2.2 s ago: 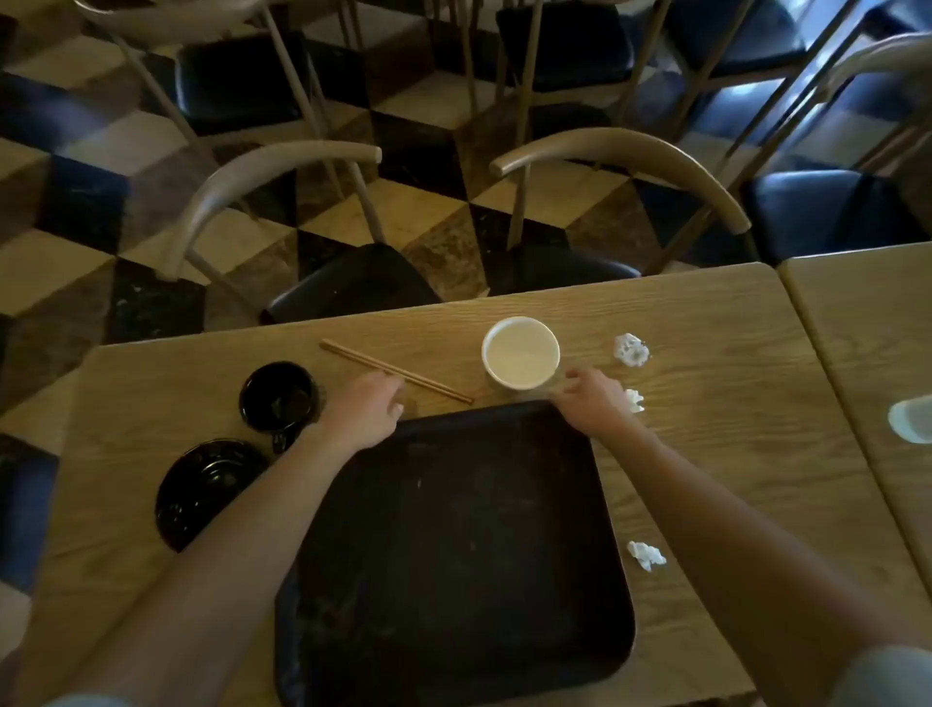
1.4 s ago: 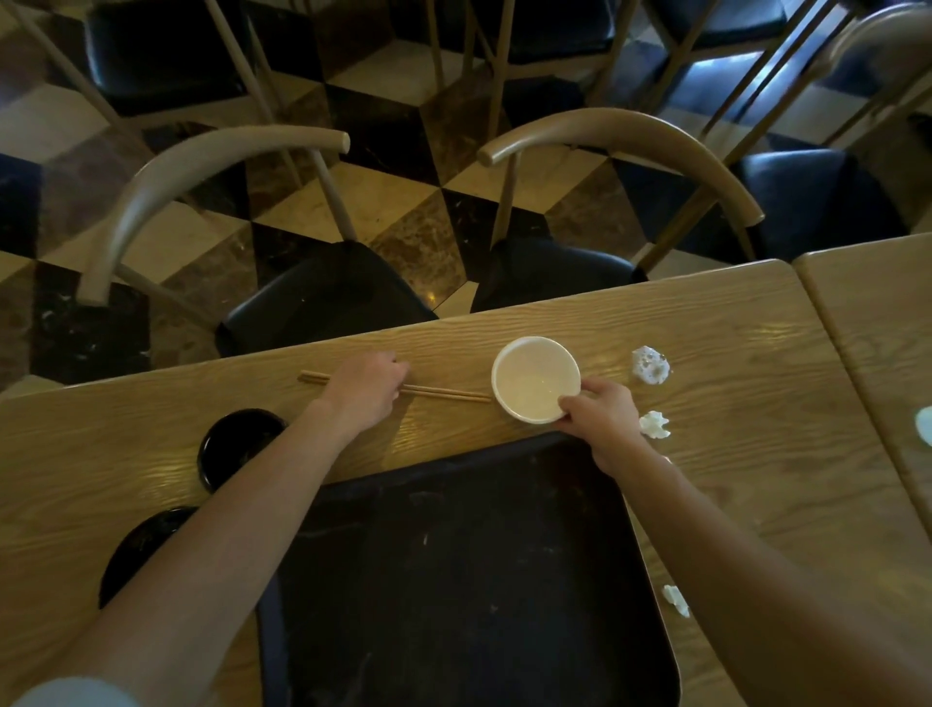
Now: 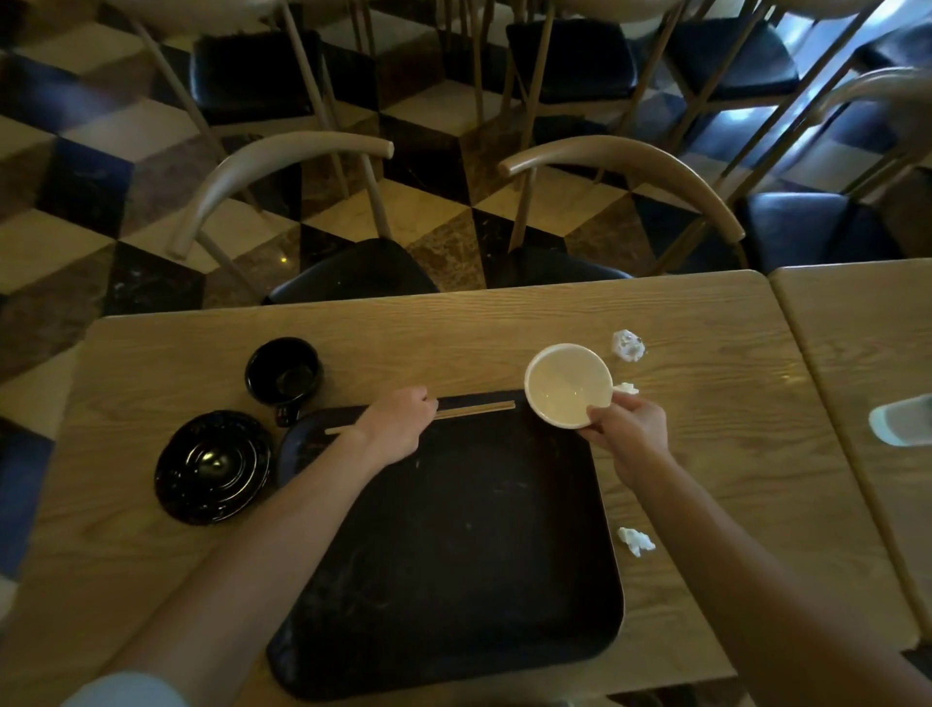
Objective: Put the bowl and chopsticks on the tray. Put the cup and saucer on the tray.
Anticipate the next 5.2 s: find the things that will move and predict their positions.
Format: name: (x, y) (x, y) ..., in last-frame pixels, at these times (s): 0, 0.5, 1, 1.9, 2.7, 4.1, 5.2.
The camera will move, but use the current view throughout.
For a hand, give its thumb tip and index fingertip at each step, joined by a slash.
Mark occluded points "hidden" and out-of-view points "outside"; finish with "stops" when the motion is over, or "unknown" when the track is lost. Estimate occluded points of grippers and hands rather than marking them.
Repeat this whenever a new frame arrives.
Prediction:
white bowl: (568, 386) (550, 420) (550, 426) (532, 415) stops
left hand: (415, 419)/(428, 416) (406, 440)/(423, 412) (415, 442)/(432, 412) (409, 448)/(428, 417) (425, 440)/(429, 411) (155, 521)/(153, 511) (167, 503)/(168, 495)
right hand: (587, 413)/(598, 395) (571, 445)/(581, 428) (570, 451)/(581, 434) (547, 438)/(561, 425) (541, 442)/(551, 443) (295, 459)/(302, 453) (269, 401)/(269, 404)

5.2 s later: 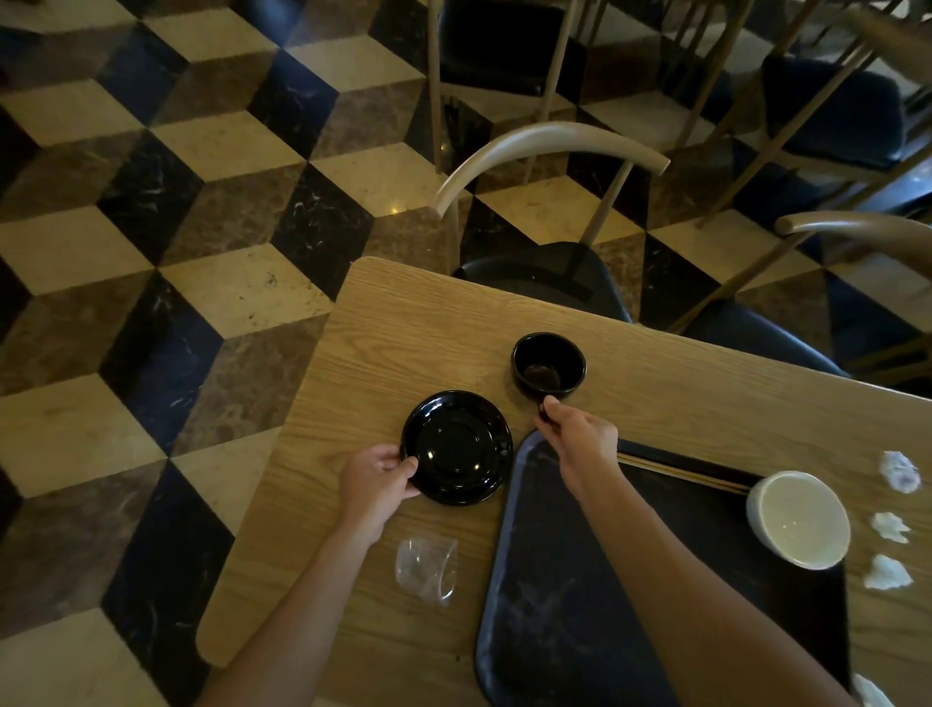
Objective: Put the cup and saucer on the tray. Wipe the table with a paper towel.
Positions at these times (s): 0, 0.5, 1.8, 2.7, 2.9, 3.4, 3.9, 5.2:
black cup: (548, 367) (602, 372) (583, 488) stops
black saucer: (456, 448) (519, 470) (559, 495) (558, 490) (559, 490) (564, 492) stops
clear plastic cup: (427, 567) (427, 567) (427, 567) (427, 567) (427, 567) (427, 567) hidden (709, 611)
left hand: (414, 465)/(412, 456) (479, 498)/(473, 487) (526, 527)/(519, 516) (526, 524)/(519, 514) (526, 525)/(522, 516) (521, 535)/(527, 531) (473, 584)/(465, 522) (713, 628)/(698, 562)
right hand: (545, 406)/(545, 409) (608, 423)/(601, 425) (590, 546)/(581, 541) (562, 537)/(550, 541) (562, 538)/(551, 542) (563, 536)/(557, 547) (712, 618)/(715, 596) (923, 586)/(905, 564)

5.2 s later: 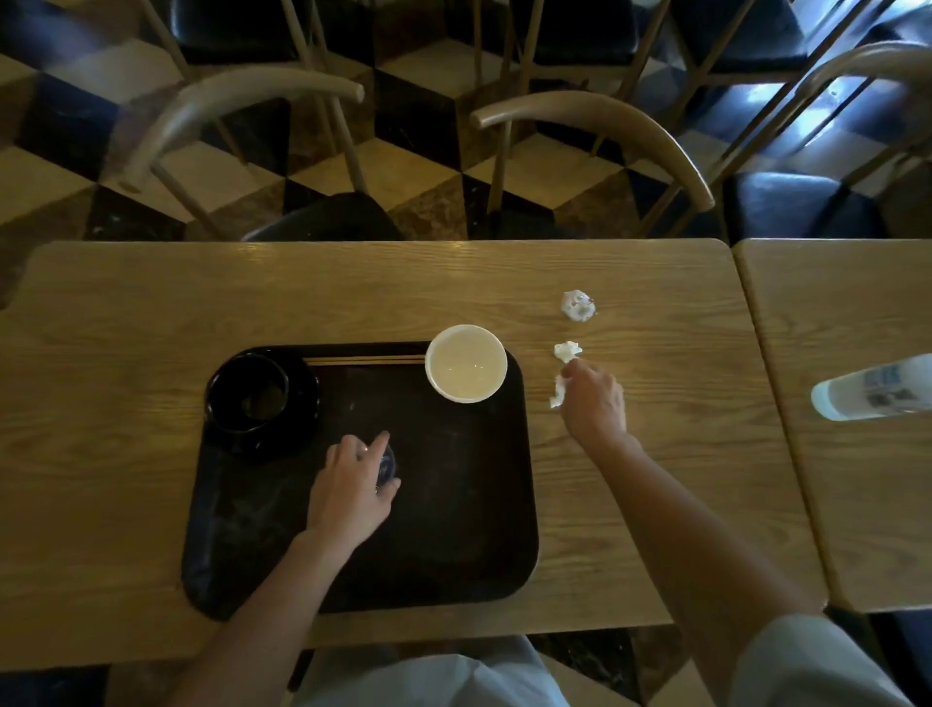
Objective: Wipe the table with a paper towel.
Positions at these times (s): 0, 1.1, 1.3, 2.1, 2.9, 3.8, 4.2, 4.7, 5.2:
clear plastic cup: (379, 465) (371, 450) (350, 460) (280, 513) (248, 515) hidden hidden hidden hidden
crumpled white paper towel: (566, 350) (556, 365) (536, 395) (465, 475) stops
crumpled white paper towel: (559, 391) hidden hidden hidden (454, 449) stops
crumpled white paper towel: hidden hidden hidden hidden (504, 445) (629, 277) (622, 283) (573, 320) (577, 307)
left hand: (401, 481)/(386, 430) (391, 470)/(371, 416) (369, 481)/(353, 427) (308, 533)/(291, 469) (369, 468)/(368, 420) (540, 281)/(543, 252) stops
right hand: (576, 390)/(566, 377) (568, 372)/(558, 363) (537, 399)/(532, 390) (459, 494)/(474, 463) (518, 447)/(514, 439) (638, 284)/(628, 283) (629, 294)/(622, 291) (586, 331)/(578, 323) (588, 316)/(577, 317)

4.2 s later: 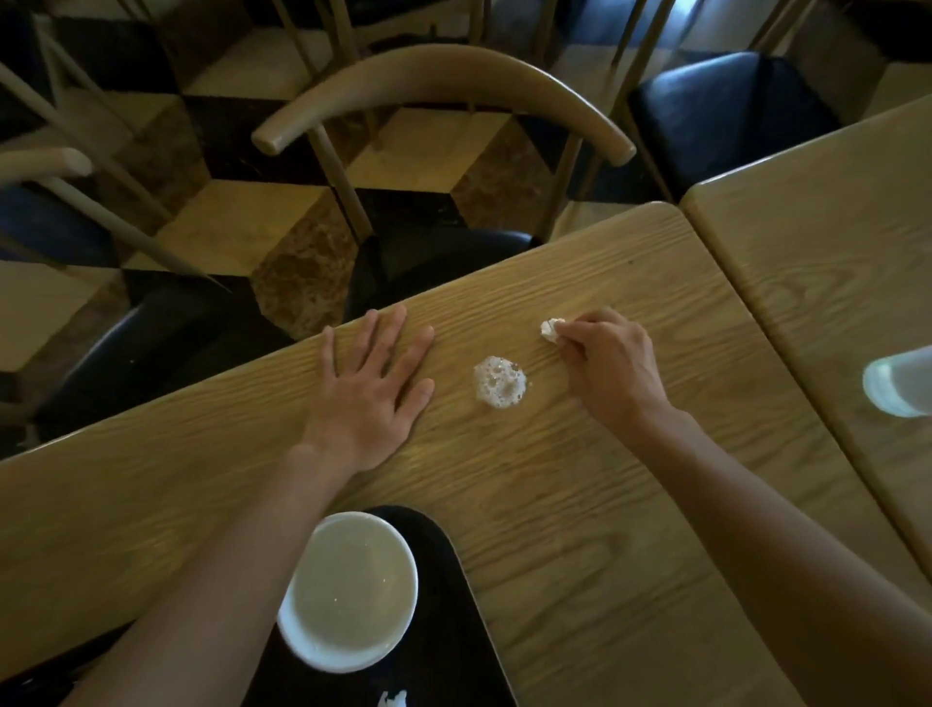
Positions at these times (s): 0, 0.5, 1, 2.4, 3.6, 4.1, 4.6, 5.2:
crumpled white paper towel: (552, 331) (504, 423) (502, 398) (471, 370) (512, 335) (503, 478) (462, 402) (486, 409)
left hand: (427, 379)/(425, 323) (425, 380)/(423, 326) (426, 379)/(423, 326) (425, 380)/(423, 324) (425, 378)/(423, 322) (427, 378)/(423, 322) (417, 372)/(405, 316) (418, 373)/(404, 317)
right hand: (567, 339)/(556, 335) (524, 424)/(509, 418) (520, 399)/(505, 405) (480, 361)/(466, 364) (531, 329)/(517, 321) (520, 463)/(505, 466) (469, 392)/(465, 405) (500, 406)/(492, 417)

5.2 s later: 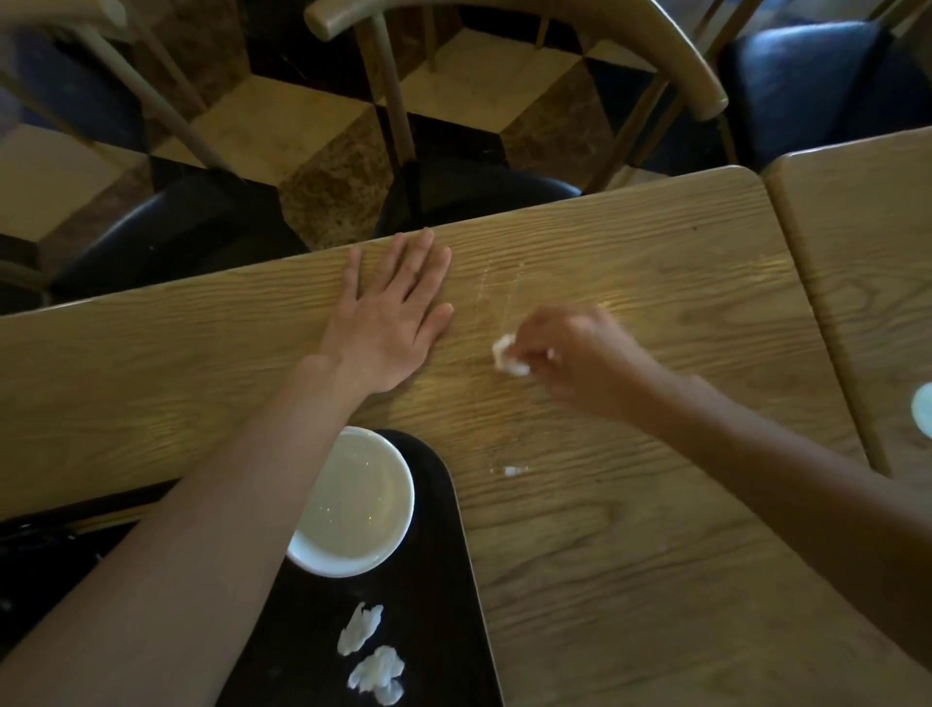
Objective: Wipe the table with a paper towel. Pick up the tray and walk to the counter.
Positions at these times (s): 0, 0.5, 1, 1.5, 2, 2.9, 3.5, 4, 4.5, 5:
white bowl: (351, 503) (351, 503) (351, 503) (351, 503) (351, 503) (351, 503) (351, 503) (351, 503) (332, 477) (254, 483)
pair of wooden chopsticks: (102, 519) (102, 519) (102, 519) (102, 519) (102, 519) (102, 519) (102, 519) (102, 519) (139, 538) (15, 588)
black saucer: hidden (52, 593) (52, 593) (52, 593) (52, 593) (52, 593) (52, 593) (52, 593) (54, 608) outside
clear plastic cup: hidden hidden hidden hidden hidden (143, 672) (143, 672) (143, 672) (122, 677) outside
black tray: (277, 634) (277, 634) (277, 634) (277, 634) (277, 634) (277, 634) (277, 634) (274, 630) (282, 624) (247, 660)
crumpled white paper towel: (377, 673) (377, 673) (377, 673) (377, 673) (377, 673) (377, 673) (377, 673) (377, 673) (383, 655) (361, 704)
crumpled white paper towel: (360, 627) (360, 627) (360, 627) (360, 627) (360, 627) (360, 627) (360, 627) (360, 627) (359, 608) (323, 648)
crumpled white paper towel: (508, 354) (516, 231) (509, 507) (523, 236) (507, 497) (395, 641) (400, 639) (400, 639) (402, 623) (382, 657)
left hand: (445, 303)/(441, 241) (415, 343)/(409, 280) (410, 346)/(407, 283) (409, 347)/(407, 286) (378, 339)/(368, 286) outside outside outside outside outside
right hand: (525, 353)/(514, 362) (538, 226)/(523, 220) (510, 484)/(493, 496) (540, 218)/(529, 215) (514, 485)/(499, 493) (405, 670)/(396, 627) (474, 627)/(474, 590) (456, 588)/(475, 570) (454, 557)/(472, 554) (435, 564)/(459, 571)

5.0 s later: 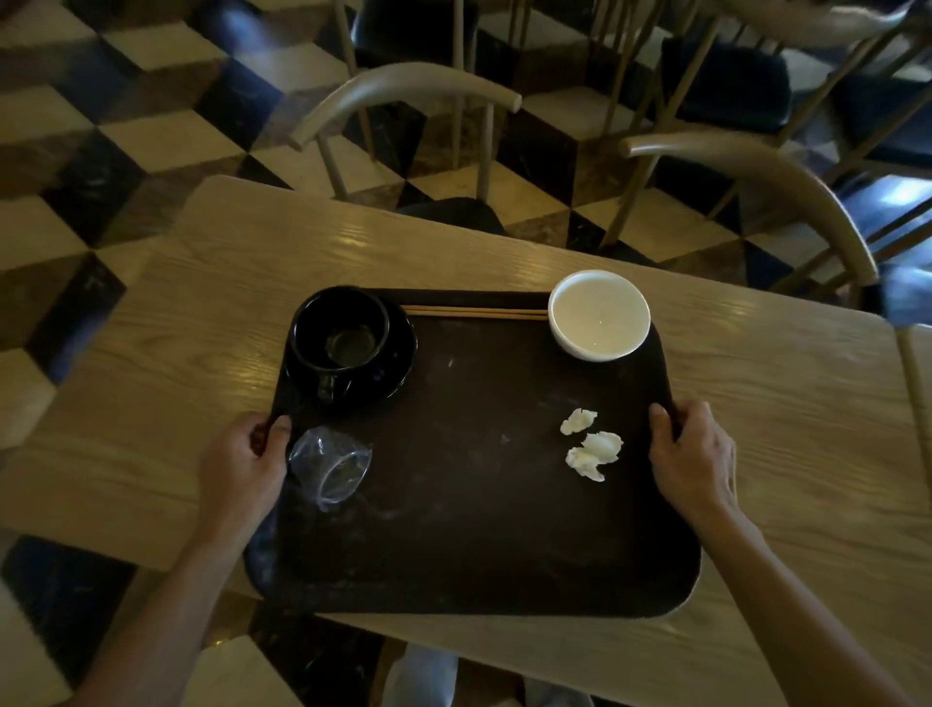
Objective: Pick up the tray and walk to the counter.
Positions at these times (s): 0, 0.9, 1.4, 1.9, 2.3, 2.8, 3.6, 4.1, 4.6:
white bowl: (599, 315) (439, 313) hidden hidden hidden hidden hidden hidden hidden
pair of wooden chopsticks: (466, 312) (118, 463) hidden hidden hidden hidden hidden hidden hidden
black cup: (341, 332) outside hidden hidden hidden hidden hidden hidden hidden
black saucer: (355, 354) outside hidden hidden hidden hidden hidden hidden hidden
clear plastic cup: (329, 466) outside outside hidden hidden hidden hidden hidden hidden
black tray: (472, 448) (352, 680) outside hidden hidden hidden hidden hidden hidden
crumpled white paper towel: (584, 464) (633, 653) hidden hidden hidden hidden hidden hidden hidden
crumpled white paper towel: (578, 421) (554, 570) hidden hidden hidden hidden hidden hidden hidden
crumpled white paper towel: (603, 446) (647, 581) hidden hidden hidden hidden hidden hidden hidden
left hand: (285, 418)/(289, 433) outside unknown
right hand: (657, 407)/(666, 419) (632, 352)/(642, 352) outside unknown

